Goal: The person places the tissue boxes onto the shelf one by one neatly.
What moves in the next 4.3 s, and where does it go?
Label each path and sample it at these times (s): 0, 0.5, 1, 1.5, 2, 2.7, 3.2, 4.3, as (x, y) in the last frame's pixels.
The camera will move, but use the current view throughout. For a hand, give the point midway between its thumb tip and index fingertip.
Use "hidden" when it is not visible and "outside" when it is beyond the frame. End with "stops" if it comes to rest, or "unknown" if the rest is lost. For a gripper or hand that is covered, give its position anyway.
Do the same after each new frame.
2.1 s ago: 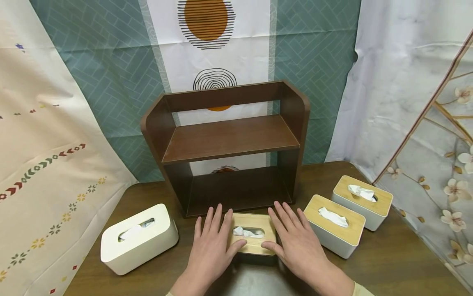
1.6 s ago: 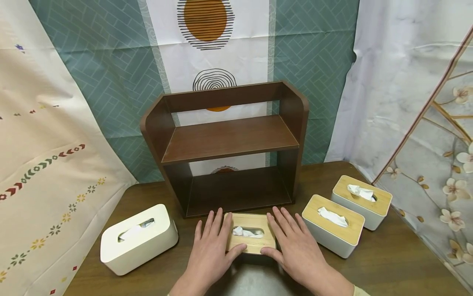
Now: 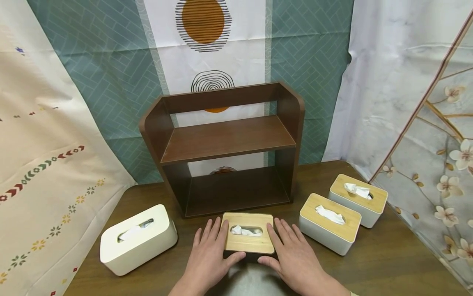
black tissue box with wooden lid: (248, 235) (248, 235) (248, 235) (249, 234) (249, 230) (249, 216) (250, 210) (250, 198)
left hand: (234, 238) (233, 239) (233, 239) (233, 239) (234, 234) (235, 221) (236, 216) (238, 204)
right hand: (262, 242) (262, 242) (262, 241) (262, 241) (263, 237) (263, 223) (263, 217) (261, 202)

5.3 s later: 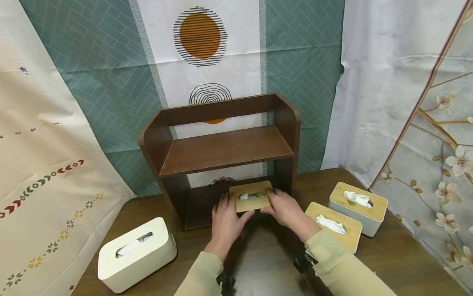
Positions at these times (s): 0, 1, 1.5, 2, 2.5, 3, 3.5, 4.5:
left hand: (242, 203) (244, 199) (245, 198) (245, 198) (244, 197) (237, 202) (225, 207) (195, 220)
right hand: (261, 201) (263, 199) (266, 199) (267, 200) (268, 200) (256, 202) (238, 210) (208, 222)

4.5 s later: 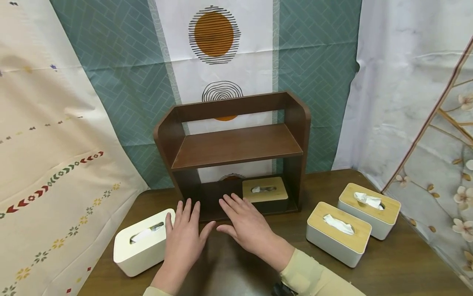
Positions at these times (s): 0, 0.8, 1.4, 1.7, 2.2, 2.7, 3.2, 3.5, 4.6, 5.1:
left hand: (204, 213) (172, 222) (151, 229) (141, 232) (131, 239) (131, 243) (130, 247) stops
right hand: (217, 216) (196, 226) (182, 233) (177, 236) (170, 239) (169, 242) (169, 242) (168, 242) (165, 244) (165, 245)

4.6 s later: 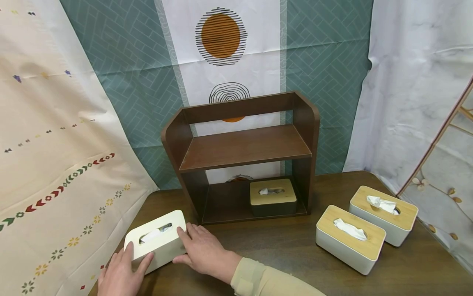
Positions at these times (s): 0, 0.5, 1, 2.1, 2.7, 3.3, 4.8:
cream white tissue box: (158, 240) (159, 242) (162, 243) (185, 242) (204, 239) (219, 231) (224, 216)
left hand: (139, 248) (138, 247) (141, 248) (166, 246) (184, 241) (201, 235) (206, 219)
right hand: (173, 245) (172, 246) (176, 248) (201, 249) (220, 246) (235, 237) (237, 220)

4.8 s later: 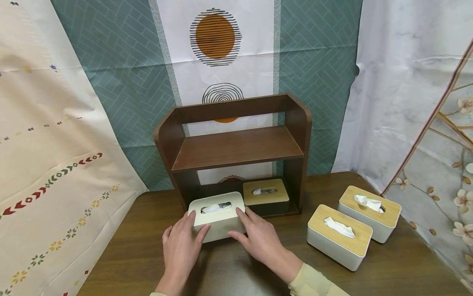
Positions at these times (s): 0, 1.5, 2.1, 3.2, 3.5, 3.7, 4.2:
cream white tissue box: (217, 216) (216, 206) (216, 203) stops
left hand: (199, 220) (200, 220) (200, 215) (201, 212) (202, 212) (204, 212) (216, 212)
right hand: (231, 220) (229, 214) (231, 209) (233, 208) (233, 208) (236, 209) (252, 211)

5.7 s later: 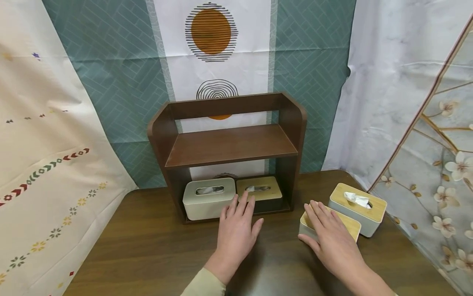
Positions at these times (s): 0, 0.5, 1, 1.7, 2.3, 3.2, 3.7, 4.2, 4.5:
left hand: (257, 209) (273, 210) (286, 213) (299, 218) (306, 222) (310, 223) (310, 224) (308, 224) (306, 224)
right hand: (301, 221) (317, 229) (330, 235) (338, 240) (341, 243) (341, 243) (344, 239) (342, 237) (339, 235)

